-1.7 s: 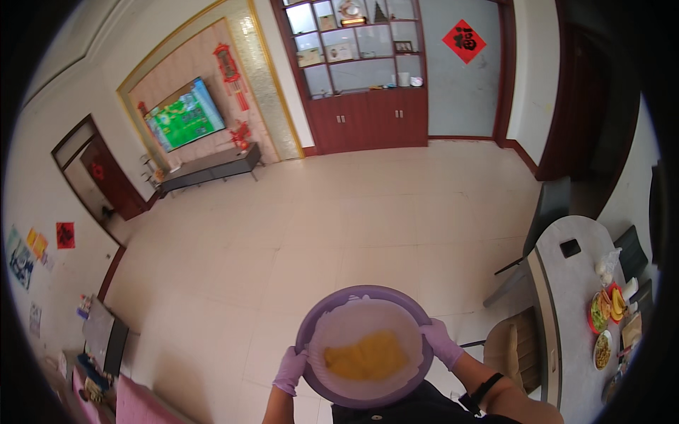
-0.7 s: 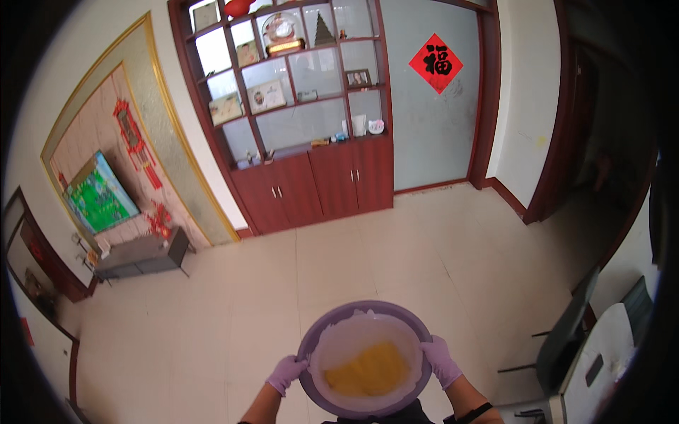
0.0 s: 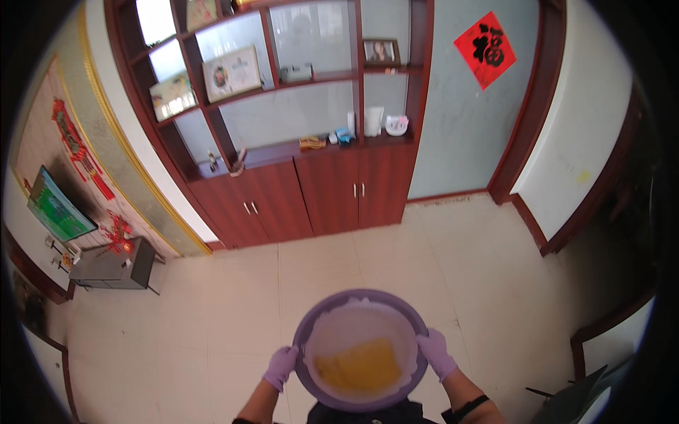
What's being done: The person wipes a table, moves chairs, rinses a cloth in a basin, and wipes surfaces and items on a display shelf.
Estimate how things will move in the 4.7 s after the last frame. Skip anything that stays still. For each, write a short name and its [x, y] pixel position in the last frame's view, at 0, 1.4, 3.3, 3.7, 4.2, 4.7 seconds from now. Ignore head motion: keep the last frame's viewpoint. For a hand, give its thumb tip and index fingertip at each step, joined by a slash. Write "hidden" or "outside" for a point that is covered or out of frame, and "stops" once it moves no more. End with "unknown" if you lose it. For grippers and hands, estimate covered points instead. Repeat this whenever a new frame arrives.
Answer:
purple plastic basin: [361, 350] [344, 272] [341, 265] stops
yellow cloth: [358, 366] [345, 287] [336, 287] [342, 287] [340, 287] [344, 269]
left hand: [296, 347]/[297, 357] [319, 290]/[315, 291] [338, 281]/[341, 285] [338, 282]/[342, 285] [340, 282]/[344, 287] [342, 260]/[346, 269]
right hand: [416, 337]/[420, 337] [372, 277]/[377, 279] [335, 282]/[337, 284] [345, 275]/[348, 282] [344, 283]/[343, 286] [350, 262]/[346, 265]

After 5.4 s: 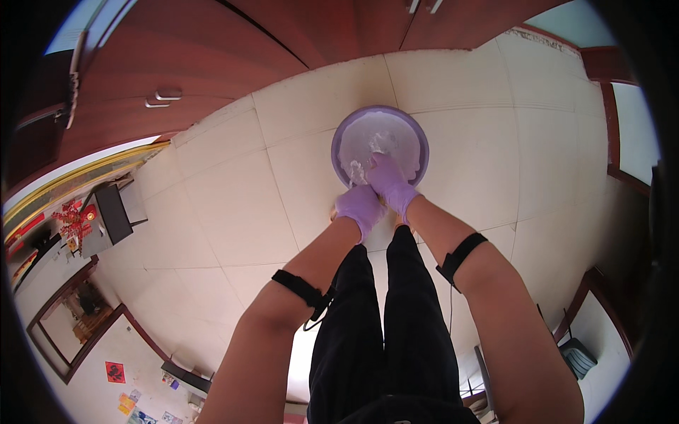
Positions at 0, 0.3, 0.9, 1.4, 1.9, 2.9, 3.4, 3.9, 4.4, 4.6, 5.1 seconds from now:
yellow cloth: [390, 203] [391, 217] [450, 358] outside [410, 218] hidden outside [451, 326] [432, 186] [480, 302] hidden
left hand: [384, 207]/[371, 201] [399, 239]/[385, 221] outside/[469, 392] outside/[452, 421] [421, 242]/[398, 213] unknown
right hand: [370, 169]/[370, 166] [377, 181]/[385, 182] [500, 252]/[426, 214] outside/[266, 374] [383, 117]/[358, 136] unknown

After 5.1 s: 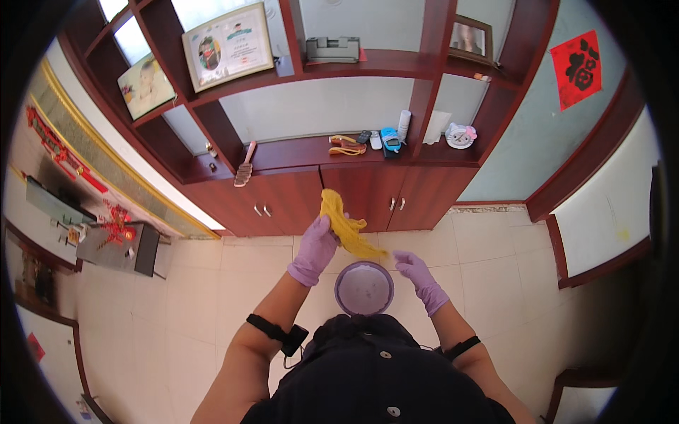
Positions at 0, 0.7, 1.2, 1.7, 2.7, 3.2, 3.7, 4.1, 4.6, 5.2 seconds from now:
yellow cloth: [346, 226] [411, 223] [390, 241] [402, 237] [382, 236] [339, 226] [328, 203] [302, 161] [299, 168] [270, 172]
pink hairbrush: [245, 166] [245, 166] [245, 166] [245, 166] [245, 166] [245, 166] [245, 166] [245, 166] [255, 171] [227, 172]
left hand: [326, 220]/[340, 209] [320, 221]/[323, 214] [377, 222]/[382, 214] [381, 230]/[383, 226] [363, 244]/[374, 237] [332, 282]/[338, 276] [255, 228]/[259, 216] [254, 175]/[249, 167] [258, 171]/[255, 171] [231, 180]/[236, 174]
right hand: [396, 262]/[394, 250] [428, 193]/[416, 186] [408, 222]/[405, 220] [421, 231]/[417, 222] [412, 230]/[409, 232] [364, 222]/[349, 212] [334, 193]/[335, 181] [305, 162]/[307, 153] [298, 170]/[306, 157] [282, 166]/[284, 161]

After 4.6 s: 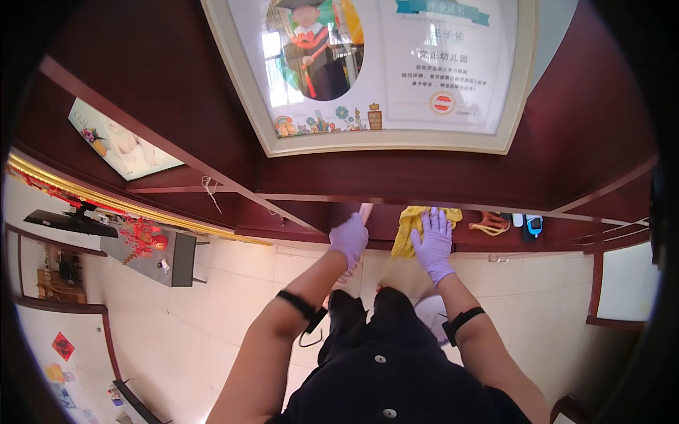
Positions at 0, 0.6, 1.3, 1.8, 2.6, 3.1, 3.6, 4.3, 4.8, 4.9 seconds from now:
yellow cloth: [416, 227] [376, 230] [433, 233] [420, 240] [453, 225] [435, 233] [498, 258] [509, 252] [502, 256] [499, 255]
pink hairbrush: [358, 233] [338, 283] [399, 205] [420, 207] stops
wooden slingshot with yellow bands: [490, 224] [490, 224] [490, 224] [490, 224] [425, 222] [454, 233] [511, 236] [511, 229] [505, 220] [504, 222]
blue device with black case: [534, 225] [534, 225] [534, 225] [534, 225] [534, 225] [534, 225] [534, 225] [519, 220] [516, 217] [513, 218]
small white remote: [518, 219] [518, 219] [518, 219] [518, 219] [518, 219] [518, 219] [518, 219] [512, 218] [508, 217] [503, 215]
small black remote: [508, 209] [508, 209] [508, 209] [508, 209] [508, 209] [508, 209] hidden hidden [499, 203] [493, 203]
left hand: [360, 229]/[353, 225] [341, 285]/[341, 262] [397, 207]/[403, 194] [474, 232]/[485, 196] [403, 223]/[409, 213] [435, 228]/[448, 222] [498, 221]/[509, 228] [509, 209]/[502, 209] [499, 210]/[495, 208] [496, 209]/[493, 207]
right hand: [415, 231]/[427, 210] [395, 226]/[395, 212] [434, 252]/[431, 234] [422, 257]/[417, 244] [450, 236]/[453, 224] [422, 233]/[426, 228] [508, 257]/[507, 252] [516, 223]/[515, 228] [508, 226]/[505, 231] [505, 226]/[503, 230]

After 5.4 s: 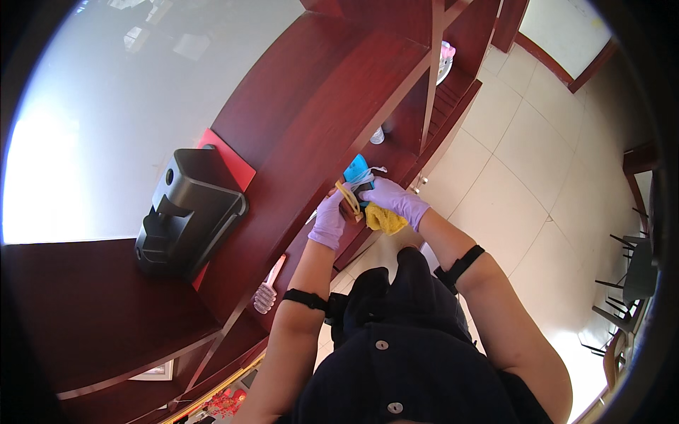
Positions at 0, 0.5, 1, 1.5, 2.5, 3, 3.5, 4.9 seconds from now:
yellow cloth: [384, 218] [376, 259] [383, 217] [388, 185] [400, 164] [411, 165] [405, 189] [415, 196]
wooden slingshot with yellow bands: [348, 201] [334, 232] [321, 261] [320, 265] [318, 274] [340, 205] [361, 173] [379, 190]
blue device with black case: [360, 177] [325, 225] [334, 251] [313, 271] [311, 244] [345, 188] [392, 161] [398, 157]
left hand: [341, 188]/[342, 185] [312, 211]/[329, 194] [294, 234]/[311, 219] [295, 256]/[313, 245] [298, 237]/[320, 229] [332, 192]/[340, 190] [362, 167]/[348, 159] [380, 199]/[358, 182]
right hand: [358, 196]/[363, 192] [330, 241]/[351, 215] [358, 186]/[355, 169] [356, 200]/[354, 182] [403, 188]/[396, 169] [414, 182]/[409, 164] [404, 190]/[412, 165] [408, 167]/[409, 157]

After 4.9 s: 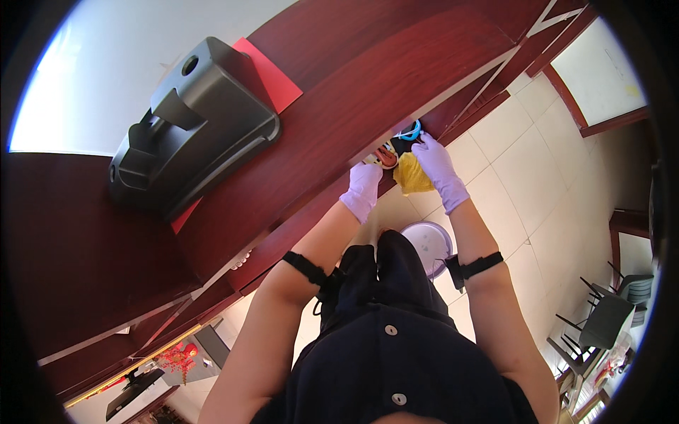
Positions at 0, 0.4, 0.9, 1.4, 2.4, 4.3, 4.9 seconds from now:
yellow cloth: [414, 174] [435, 163] [392, 58] [366, 70] [393, 71] [368, 67] [199, 158]
wooden slingshot with yellow bands: [384, 157] [359, 148] [359, 148] [359, 148] [359, 148] [359, 148] hidden
blue device with black case: [407, 134] [385, 126] [385, 126] [385, 126] [385, 126] [385, 126] hidden
small white remote: [371, 159] [359, 146] [359, 146] [359, 146] hidden hidden hidden
gray plastic stand with red card: [197, 127] [197, 127] [197, 127] [197, 127] [197, 127] [306, 280] [264, 343]
left hand: [381, 167]/[362, 147] [354, 185]/[354, 170] [344, 218]/[353, 205] [302, 275]/[314, 264] [237, 226]/[164, 168] [355, 302]/[354, 273] [276, 378]/[228, 335]
right hand: [415, 145]/[417, 137] [475, 145]/[460, 132] [381, 47]/[368, 20] [355, 47]/[333, 29] [382, 31]/[359, 10] [399, 266]/[351, 265] [280, 154]/[224, 164]

